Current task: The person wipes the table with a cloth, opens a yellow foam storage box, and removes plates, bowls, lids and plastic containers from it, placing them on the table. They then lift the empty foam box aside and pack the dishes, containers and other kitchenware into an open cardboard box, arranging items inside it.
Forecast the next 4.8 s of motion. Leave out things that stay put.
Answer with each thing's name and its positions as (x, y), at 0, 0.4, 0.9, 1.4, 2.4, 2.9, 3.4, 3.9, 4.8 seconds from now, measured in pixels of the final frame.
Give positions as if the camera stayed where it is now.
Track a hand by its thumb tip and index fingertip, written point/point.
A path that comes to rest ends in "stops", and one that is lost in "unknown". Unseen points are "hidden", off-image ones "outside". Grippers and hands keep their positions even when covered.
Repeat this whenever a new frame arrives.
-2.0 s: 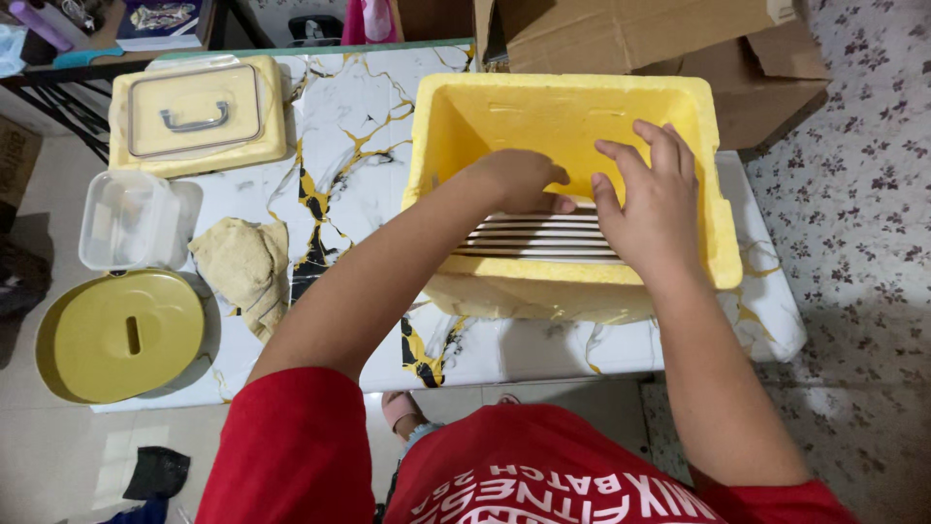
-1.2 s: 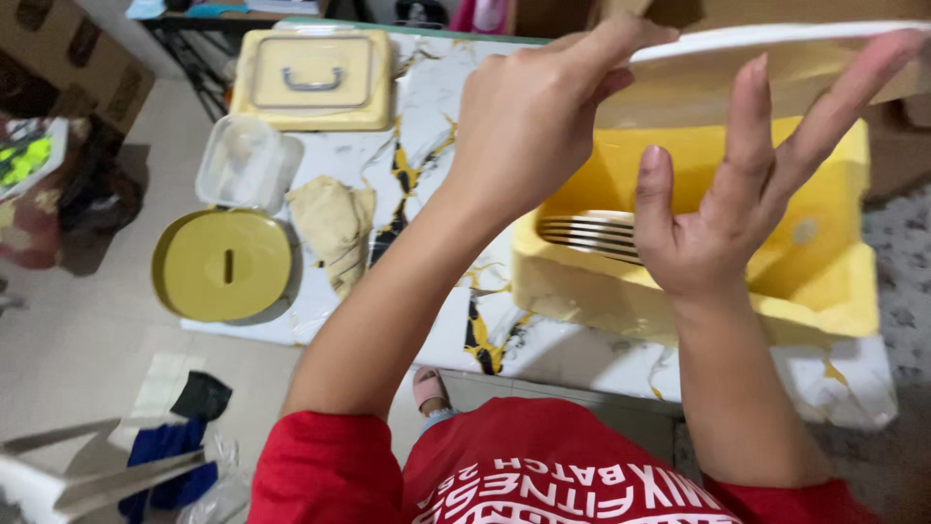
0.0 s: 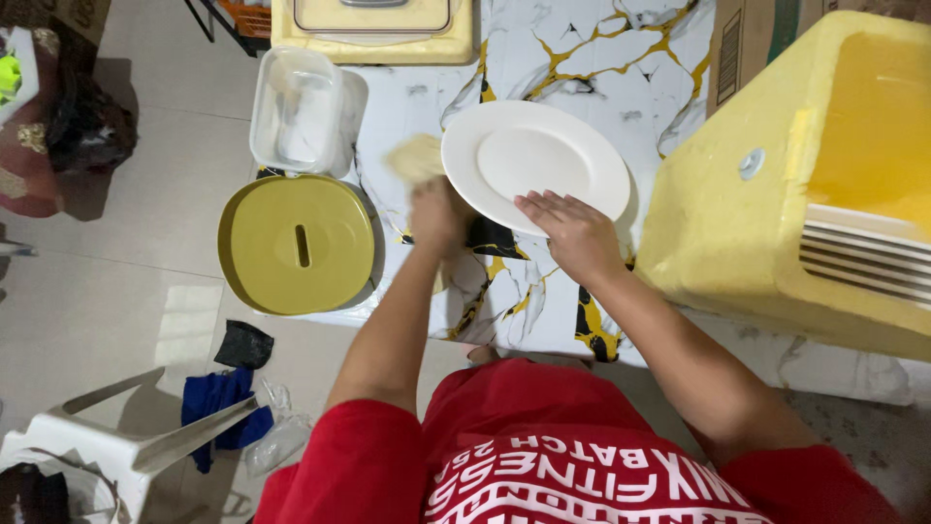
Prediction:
pale yellow cloth: (419, 163) (593, 278) stops
white round plate: (534, 164) (510, 161) (486, 149) (479, 144) (538, 169) (538, 169) (538, 169) (538, 169) hidden
white round plate: hidden hidden hidden hidden outside outside outside (808, 21) (463, 165)
left hand: (475, 210)/(447, 189) (506, 262)/(511, 255) (468, 240)/(456, 202) (481, 244)/(450, 202) outside (914, 155)/(925, 138) outside (639, 18)/outside (409, 194)/(405, 194)
right hand: (556, 219)/(521, 198) (537, 211)/(497, 191) (495, 222)/(468, 196) (491, 244)/(467, 200) outside outside outside (813, 214)/(918, 124) (543, 182)/(538, 173)

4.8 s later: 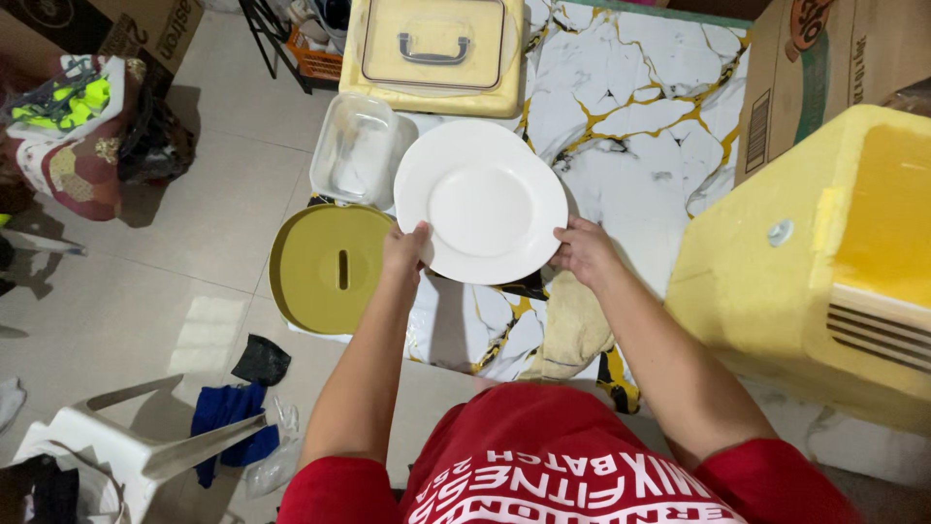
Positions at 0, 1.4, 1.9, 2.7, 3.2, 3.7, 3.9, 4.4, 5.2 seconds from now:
white round plate: (480, 202) (483, 185) (501, 202) (501, 202) (501, 202) (501, 202) (501, 202) hidden hidden
white round plate: hidden hidden hidden outside outside (713, 67) (535, 119) (466, 188) (488, 181)
left hand: (424, 223)/(420, 221) (497, 274)/(482, 220) (793, 200)/(821, 139) (923, 286)/outside outside (590, 90)/(579, 45) (429, 152)/(421, 129) (407, 221)/(402, 213) (447, 224)/(440, 223)
right hand: (555, 229)/(551, 220) (542, 218)/(542, 203) (891, 228)/(897, 186) outside outside (788, 336)/(815, 274) (587, 305)/(601, 232) (516, 229)/(534, 191) (559, 213)/(569, 201)

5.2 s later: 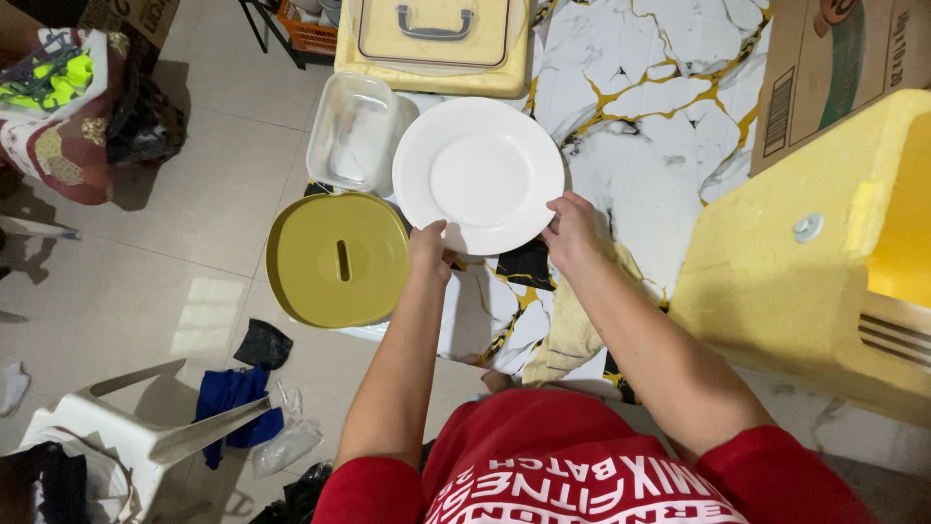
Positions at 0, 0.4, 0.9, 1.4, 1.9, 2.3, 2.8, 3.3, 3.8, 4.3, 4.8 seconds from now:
white round plate: (479, 175) (470, 173) (424, 170) (424, 170) (424, 170) (424, 170) (424, 170) (424, 170) (424, 170) (424, 170) hidden
white round plate: hidden hidden hidden outside (919, 280) (922, 283) (913, 288) (865, 243) outside (509, 171) (473, 174)
left hand: (441, 221)/(434, 220) (439, 215)/(430, 220) (684, 151)/(631, 73) outside/(903, 284) (890, 289)/(912, 254) (912, 293)/(895, 269) outside (874, 246)/(878, 236) outside (454, 218)/(435, 205) (433, 211)/(419, 203)
right hand: (552, 202)/(562, 189) (550, 202)/(553, 190) (786, 212)/(831, 118) outside outside outside outside outside outside (530, 273)/(522, 207) (495, 256)/(478, 225)

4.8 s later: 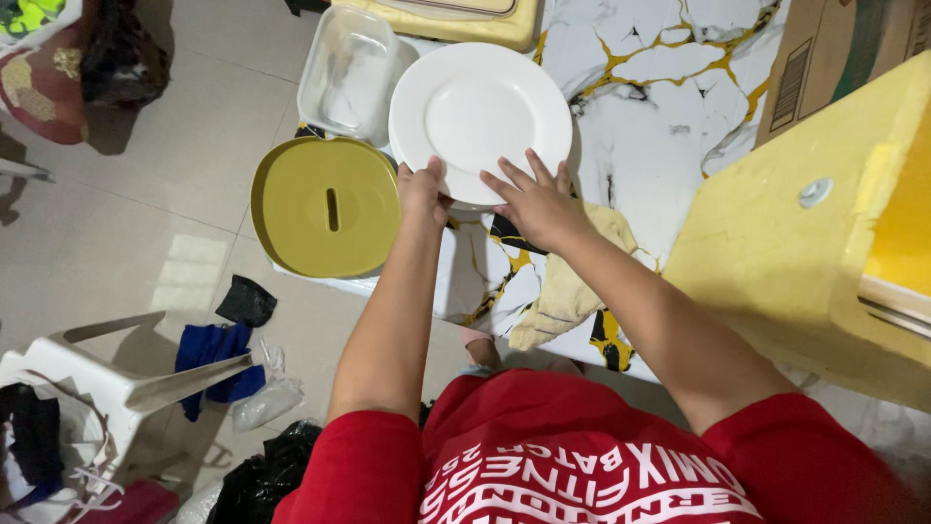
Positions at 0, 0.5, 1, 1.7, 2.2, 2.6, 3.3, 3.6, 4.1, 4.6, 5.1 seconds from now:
white round plate: hidden hidden hidden (930, 282) (929, 269) outside (698, 46) (478, 102) (458, 144) (467, 136) (470, 121)
left hand: (434, 159)/(419, 150) (430, 179)/(425, 196) (458, 192)/(440, 221) outside outside outside outside (406, 113)/(394, 100) (399, 165)/(391, 157) (435, 193)/(388, 182) (456, 189)/(409, 176)
right hand: (494, 212)/(480, 177) (495, 219)/(478, 186) (496, 218)/(480, 182) outside outside outside (726, 263)/(812, 165) (515, 232)/(503, 156) (490, 226)/(469, 191) (495, 223)/(474, 193) (496, 217)/(481, 173)

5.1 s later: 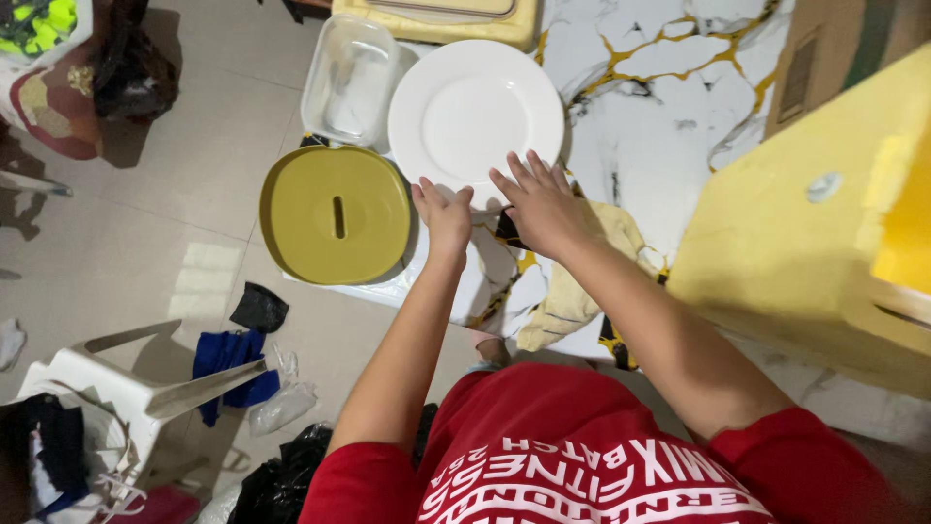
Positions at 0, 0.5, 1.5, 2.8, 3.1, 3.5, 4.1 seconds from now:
white round plate: hidden outside (882, 210) (825, 46) (473, 86) (463, 157) (474, 130)
left hand: (469, 188)/(421, 180) (674, 139)/(617, 80) outside outside (372, 139)/(355, 115) (405, 180)/(389, 170) (438, 201)/(391, 183)
right hand: (510, 211)/(492, 170) (730, 167)/(742, 92) outside (813, 214)/outside (554, 212)/(523, 165) (535, 217)/(481, 198) (532, 204)/(490, 186)

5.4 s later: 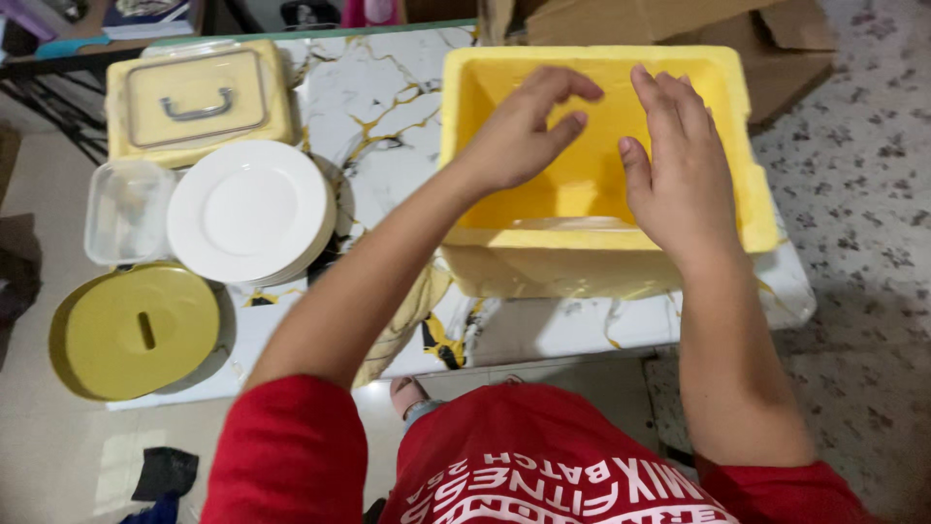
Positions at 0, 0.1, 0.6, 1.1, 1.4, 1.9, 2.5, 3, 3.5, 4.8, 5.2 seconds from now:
white round plate: (572, 223) (572, 223) (573, 210) (604, 180) (622, 63) (225, 130) (257, 228) (267, 219) (281, 207) (320, 155) (320, 155)
white round plate: hidden hidden hidden hidden hidden hidden hidden hidden hidden (593, 231) (571, 243)
left hand: (575, 123)/(586, 95) (616, 165)/(624, 134) (636, 225)/(630, 199) (583, 173)/(615, 151) (546, 47)/outside (173, 181)/(138, 160) (235, 262)/(207, 253) (235, 267)/(219, 267) (259, 255)/(218, 273) (649, 227)/(627, 197) (637, 256)/(657, 218)
right hand: (628, 144)/(640, 70) (660, 145)/(674, 77) (672, 148)/(667, 121) (682, 150)/(678, 121) (658, 119)/(683, 73) (313, 263)/(267, 201) (328, 267)/(276, 257) (327, 262)/(286, 253) (339, 260)/(299, 244) (679, 154)/(664, 100) (676, 185)/(656, 127)

